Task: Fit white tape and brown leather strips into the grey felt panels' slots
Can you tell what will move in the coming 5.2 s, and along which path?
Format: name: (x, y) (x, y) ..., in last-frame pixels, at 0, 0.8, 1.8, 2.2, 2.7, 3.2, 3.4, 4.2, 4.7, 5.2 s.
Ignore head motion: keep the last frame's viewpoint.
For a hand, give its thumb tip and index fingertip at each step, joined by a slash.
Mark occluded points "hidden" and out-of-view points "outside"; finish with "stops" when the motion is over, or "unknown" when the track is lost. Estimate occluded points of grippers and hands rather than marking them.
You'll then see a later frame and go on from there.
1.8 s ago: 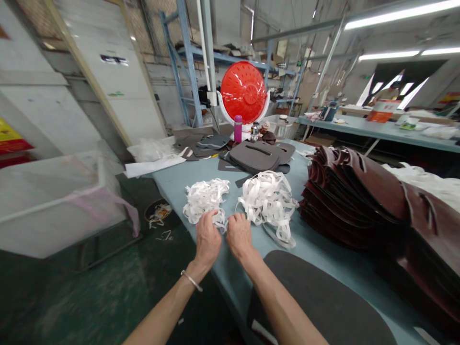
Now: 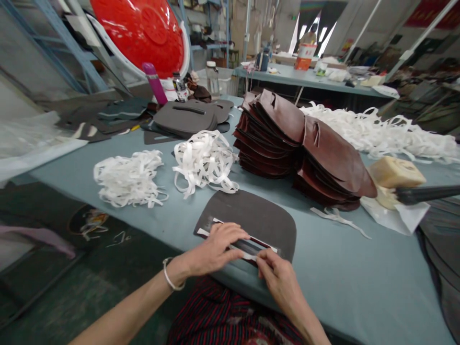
white tape strip: (246, 255) (233, 244) (233, 243) (241, 241) (248, 240) (238, 237) (224, 231) (237, 248) stops
left hand: (240, 246)/(246, 239) (208, 227)/(210, 230) (205, 227)/(207, 230) (209, 228)/(213, 228) (203, 248)/(228, 236) (219, 248)/(228, 232) (220, 240)/(225, 226) (226, 239)/(231, 224) (229, 238)/(233, 222) (217, 234)/(221, 220)
right hand: (259, 258)/(259, 267) (270, 260)/(270, 268) (271, 258)/(272, 269) (273, 259)/(274, 268) (276, 261)/(276, 267) (266, 257)/(261, 248) (252, 251)/(248, 253) (246, 242)/(236, 228) (244, 240)/(237, 227) (252, 237)/(247, 240)

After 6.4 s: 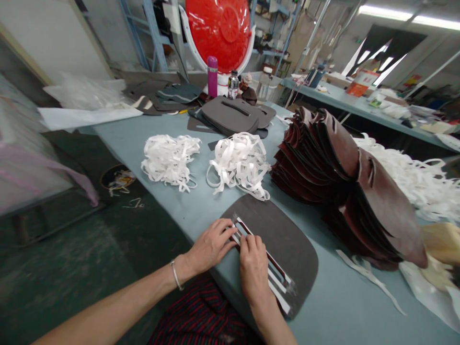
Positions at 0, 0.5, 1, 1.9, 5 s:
left hand: (234, 243)/(239, 231) (236, 243)/(243, 233) (236, 245)/(244, 235) (238, 243)/(245, 236) (295, 267)/(290, 255)
right hand: (245, 246)/(239, 240) (244, 247)/(239, 242) (282, 310)/(276, 292) (273, 303)/(277, 284) outside

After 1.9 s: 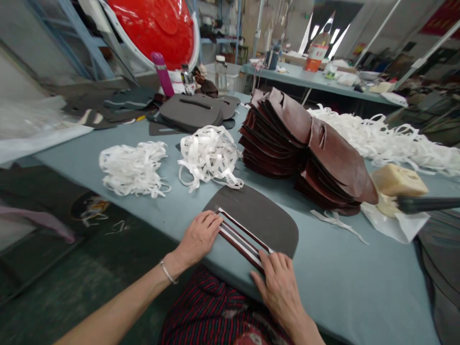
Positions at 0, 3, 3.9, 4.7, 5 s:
grey felt panel with slot: hidden outside (263, 278) (262, 284) (257, 277)
left hand: (219, 229)/(225, 220) (273, 234)/(270, 225) (251, 233)/(250, 227) (218, 233)/(225, 239) (232, 245)/(239, 229)
right hand: (258, 268)/(259, 252) outside (306, 251)/(312, 245) (323, 294)/(311, 280) (307, 278)/(299, 262)

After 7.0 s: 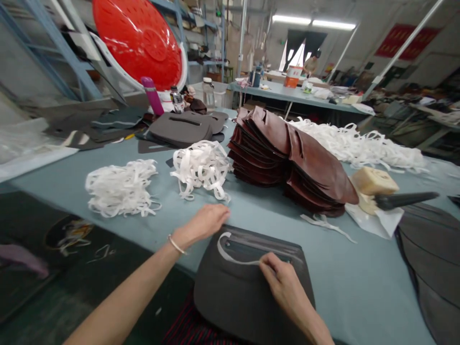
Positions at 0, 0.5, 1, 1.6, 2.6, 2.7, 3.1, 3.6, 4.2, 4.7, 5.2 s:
white tape strip: (231, 259) (259, 256) (261, 241) (262, 239) (259, 236) (258, 236) (247, 237) stops
left hand: (227, 216)/(231, 218) (228, 240)/(227, 245) (225, 229)/(222, 234) (226, 229)/(221, 234) (231, 244)/(236, 232) (229, 242)/(236, 229) (226, 231)/(228, 220) (223, 232)/(234, 219) (225, 234)/(237, 225) (237, 244)/(248, 235) (239, 244)/(246, 232)
right hand: (263, 262)/(263, 272) (290, 269)/(289, 279) (296, 252)/(296, 260) (300, 253)/(299, 260) (284, 254)/(275, 242) (265, 252)/(258, 238) (253, 232)/(259, 237) (237, 229)/(232, 225) (260, 244)/(259, 243) (253, 233)/(254, 237) (252, 233)/(247, 233)

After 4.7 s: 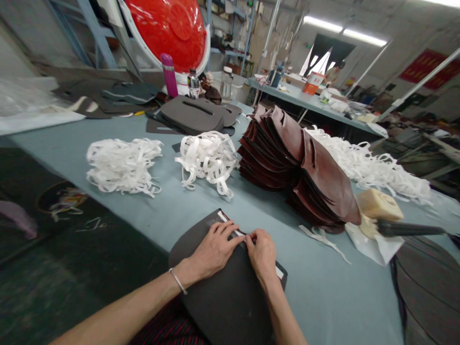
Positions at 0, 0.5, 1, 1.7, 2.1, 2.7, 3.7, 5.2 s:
white tape strip: hidden hidden hidden hidden hidden hidden (200, 235) (254, 248)
left hand: (233, 244)/(246, 237) (235, 244)/(244, 234) (233, 246)/(247, 238) (248, 259)/(259, 250) (226, 234)/(235, 222) (143, 200)/(143, 185) (197, 218)/(205, 207) (217, 228)/(215, 232)
right hand: (250, 235)/(250, 240) (249, 236)/(244, 235) (265, 258)/(256, 251) (275, 278)/(266, 262) (275, 274)/(272, 268) (228, 240)/(227, 238) (223, 249)/(216, 257) (275, 267)/(271, 274)

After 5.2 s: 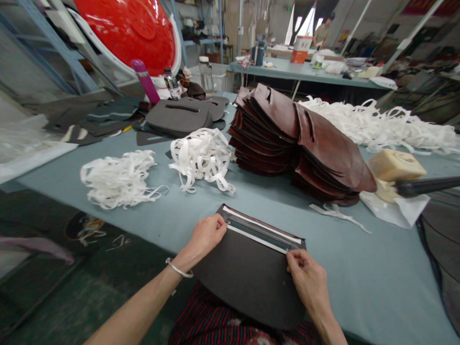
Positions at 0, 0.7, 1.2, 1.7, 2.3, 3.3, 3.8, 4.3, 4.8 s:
white tape strip: (257, 240) (275, 242) (273, 241) (270, 241) (247, 241) stops
left hand: (223, 225)/(223, 229) (219, 244)/(238, 228) (231, 246)/(244, 234) (252, 257)/(272, 245) (218, 223)/(214, 207) (227, 227)/(228, 222) (227, 228)/(238, 216) (227, 227)/(239, 218) (228, 228)/(240, 221)
right hand: (289, 252)/(287, 259) (296, 256)/(293, 261) (295, 259)/(293, 262) (291, 261)/(285, 260) (265, 239)/(261, 237) (254, 231)/(253, 234) (239, 225)/(233, 221) (272, 255)/(263, 250) (282, 273)/(274, 260)

